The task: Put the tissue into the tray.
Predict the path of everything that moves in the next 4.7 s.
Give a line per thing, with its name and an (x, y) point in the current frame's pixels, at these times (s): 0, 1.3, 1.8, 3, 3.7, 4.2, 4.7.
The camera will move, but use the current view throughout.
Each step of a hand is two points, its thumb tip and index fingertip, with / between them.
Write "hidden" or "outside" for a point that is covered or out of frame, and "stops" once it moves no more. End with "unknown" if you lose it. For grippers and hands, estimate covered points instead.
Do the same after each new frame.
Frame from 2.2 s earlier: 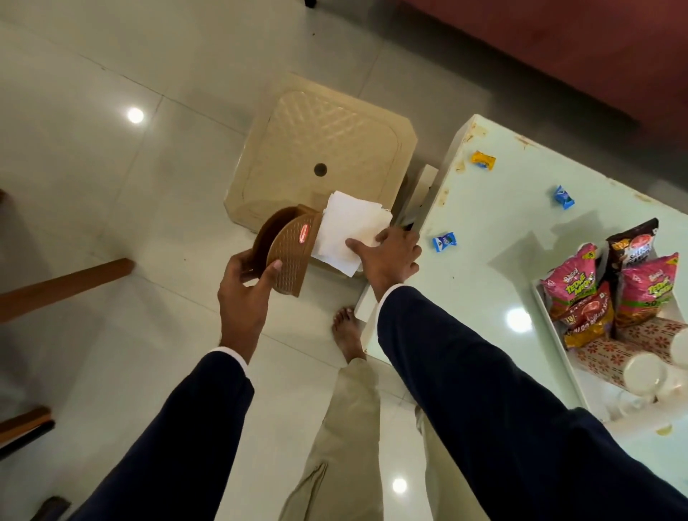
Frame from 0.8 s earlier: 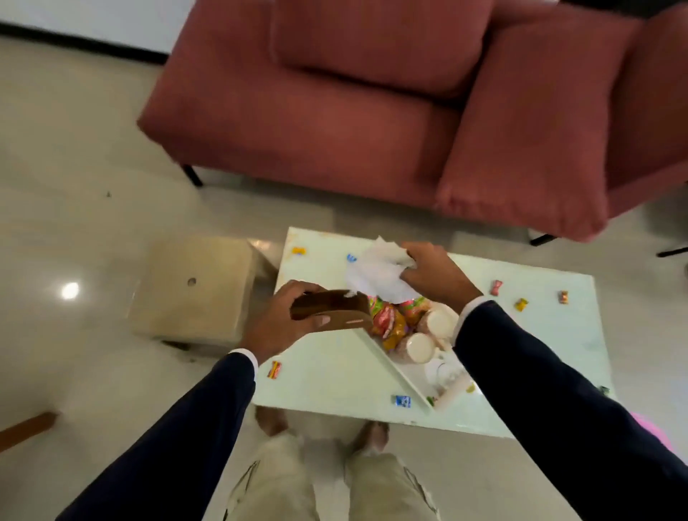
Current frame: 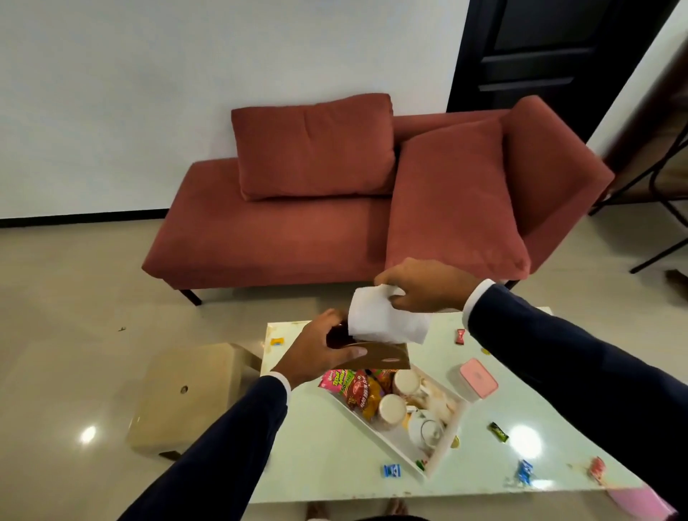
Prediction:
brown tissue holder: (371, 350) (370, 350) (424, 404) (401, 386) stops
white tissues: (385, 316) (366, 329) (430, 391) (407, 387) stops
white tray with snacks and mugs: (396, 410) (396, 410) (396, 410) (396, 410) (393, 395) (375, 391) (362, 392)
left hand: (365, 348)/(357, 320) (361, 349)/(354, 320) (429, 412)/(424, 373) (377, 393)/(378, 382) (347, 356)/(344, 354) (314, 380)/(311, 380) (302, 393)/(300, 392)
right hand: (390, 299)/(377, 292) (369, 359)/(368, 327) (443, 397)/(429, 381) (462, 422)/(470, 410) (456, 446)/(455, 438) (446, 408)/(442, 399) (431, 393)/(425, 387)

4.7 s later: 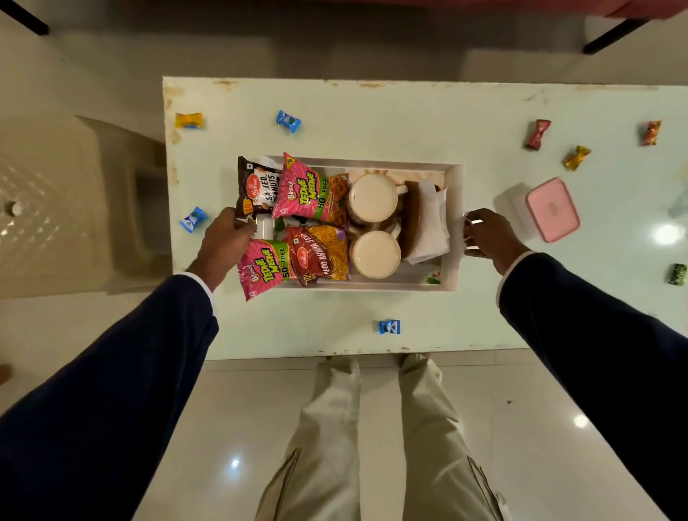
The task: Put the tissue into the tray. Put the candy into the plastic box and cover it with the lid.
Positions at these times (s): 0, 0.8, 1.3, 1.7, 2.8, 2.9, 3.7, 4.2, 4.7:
pink lid: (553, 209) (552, 205) (571, 214) (622, 247) stops
clear plastic box: (535, 213) (536, 210) (546, 211) (568, 236) (570, 227) (556, 231) stops
blue candy: (389, 327) (389, 327) hidden hidden hidden hidden (395, 324) (383, 323) (310, 323)
orange candy: (203, 313) (203, 313) (203, 313) (203, 313) (203, 313) (203, 313) (203, 313) (203, 313) (221, 309)
left hand: (252, 223)/(248, 219) (454, 224)/(472, 214) (594, 219)/(555, 200) (651, 220)/(587, 217) (579, 225)/(562, 225) (567, 230)/(559, 229) (352, 355)/(363, 349) (214, 350)/(187, 329) (226, 314)/(219, 314)
right hand: (470, 230)/(463, 220) (546, 241)/(594, 197) (586, 236)/(587, 215) (663, 262)/(632, 259) (603, 253)/(596, 237) (595, 254)/(591, 238) (408, 336)/(392, 325) (380, 334)/(371, 321) (298, 322)/(295, 317)

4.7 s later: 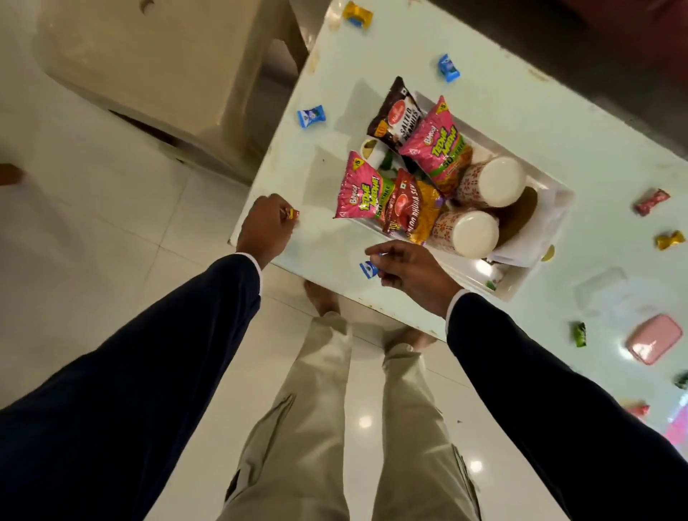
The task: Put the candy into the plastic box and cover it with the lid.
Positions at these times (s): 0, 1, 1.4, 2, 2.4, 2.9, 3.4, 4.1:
blue candy: (370, 269) (649, 329) (631, 309) stops
orange candy: (290, 214) (649, 304) stops
blue candy: (312, 116) (312, 116) (312, 116) (312, 116) (312, 116) (303, 136) (328, 139) (606, 293)
yellow candy: (358, 15) (358, 15) (358, 15) (358, 15) (358, 15) (362, 52) (367, 95) (621, 323)
left hand: (295, 221)/(287, 218) (660, 318)/(658, 313) (624, 309)/(639, 296) (450, 155)/(473, 132) (318, 118)/(315, 84) (311, 139)/(302, 122) (342, 138)/(328, 132) (622, 298)/(638, 301)
right hand: (373, 261)/(367, 255) (656, 342)/(667, 337) (668, 339)/(667, 332) (534, 167)/(530, 158) (399, 73)/(391, 60) (360, 58)/(351, 39) (372, 85)/(362, 78) (640, 329)/(648, 317)

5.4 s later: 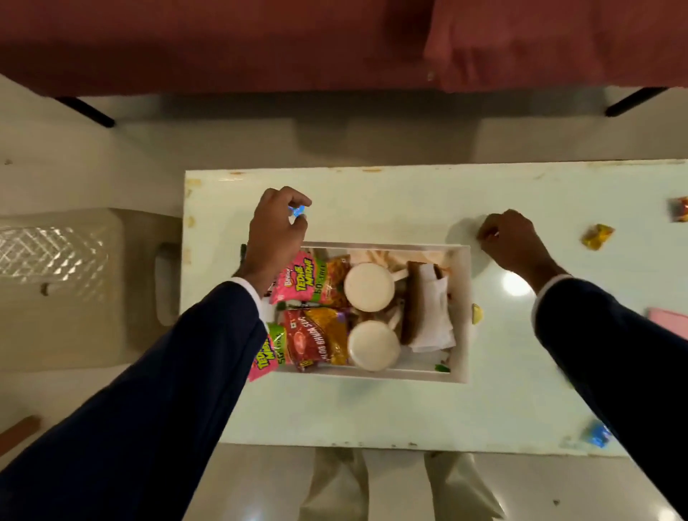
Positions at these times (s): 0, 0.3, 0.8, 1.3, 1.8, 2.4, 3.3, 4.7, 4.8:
blue candy: (298, 211) (296, 209) (373, 224) (585, 318) (572, 310) (572, 310) hidden hidden hidden
red candy: (491, 232) (447, 238) (512, 329) (622, 348) (616, 335) stops
green and black candy: (566, 371) (566, 371) (566, 371) (566, 371) (566, 371) (557, 386) (598, 320) stops
blue candy: (598, 434) (598, 434) (598, 434) (598, 434) (598, 434) (601, 419) (627, 335) hidden hidden
yellow candy: (598, 236) (598, 236) (598, 236) (598, 236) (598, 236) (598, 236) (598, 236) (601, 303) (602, 313)
orange candy: (682, 209) (682, 209) (682, 209) (682, 209) (682, 209) (682, 209) (682, 209) (659, 285) (638, 299)
left hand: (298, 219)/(310, 206) (293, 222)/(293, 202) (391, 235)/(387, 226) (610, 336)/(607, 333) (580, 379)/(594, 365) (549, 387)/(565, 376) (600, 312)/(594, 290) (598, 310)/(607, 289) (603, 320)/(605, 300)
right hand: (492, 240)/(484, 240) (446, 237)/(449, 230) (515, 335)/(523, 326) (643, 357)/(646, 355) (652, 430)/(656, 425) (604, 426)/(612, 425) (654, 337)/(645, 339) (668, 297)/(678, 283) (651, 310)/(656, 303)

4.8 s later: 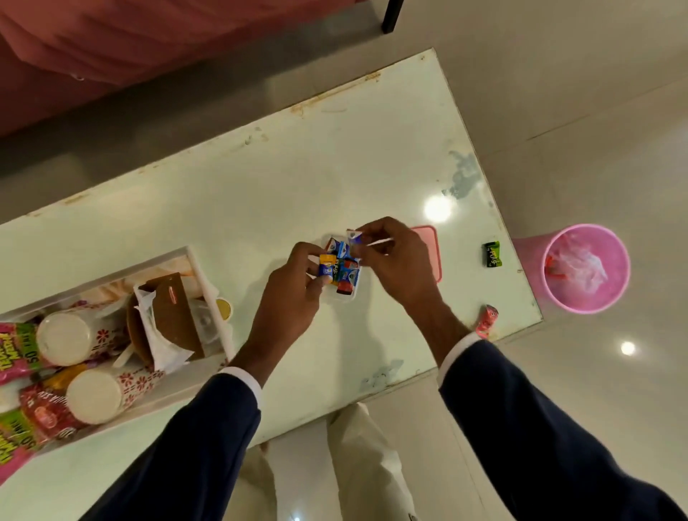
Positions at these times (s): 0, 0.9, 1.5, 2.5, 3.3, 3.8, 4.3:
pink lid: (428, 251) (428, 251) (428, 251) (414, 255) (366, 275) (342, 268) (338, 270)
red candy: (486, 320) (478, 324) (495, 337) (346, 260) hidden hidden hidden
green and black candy: (492, 255) (492, 255) (485, 269) (331, 254) hidden hidden hidden
left hand: (324, 273)/(320, 253) (446, 285)/(458, 274) (488, 279)/(488, 267) (319, 276)/(311, 253) (342, 274)/(341, 249) (319, 269)/(313, 241) (310, 283)/(301, 235)
right hand: (358, 247)/(363, 237) (478, 328)/(479, 323) (503, 343)/(507, 341) (409, 272)/(425, 253) (385, 286)/(368, 283) (362, 273)/(363, 264) (359, 276)/(367, 242)

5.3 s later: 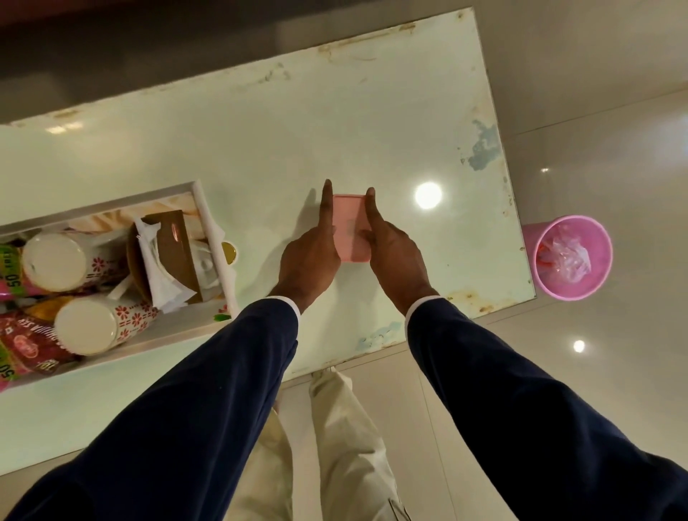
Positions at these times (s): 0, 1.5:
pink lid: (351, 228) (265, 239)
clear plastic box: (350, 232) (263, 245)
left hand: (335, 238)/(319, 183) (238, 260)/(215, 207)
right hand: (372, 240)/(375, 189) (273, 235)/(280, 198)

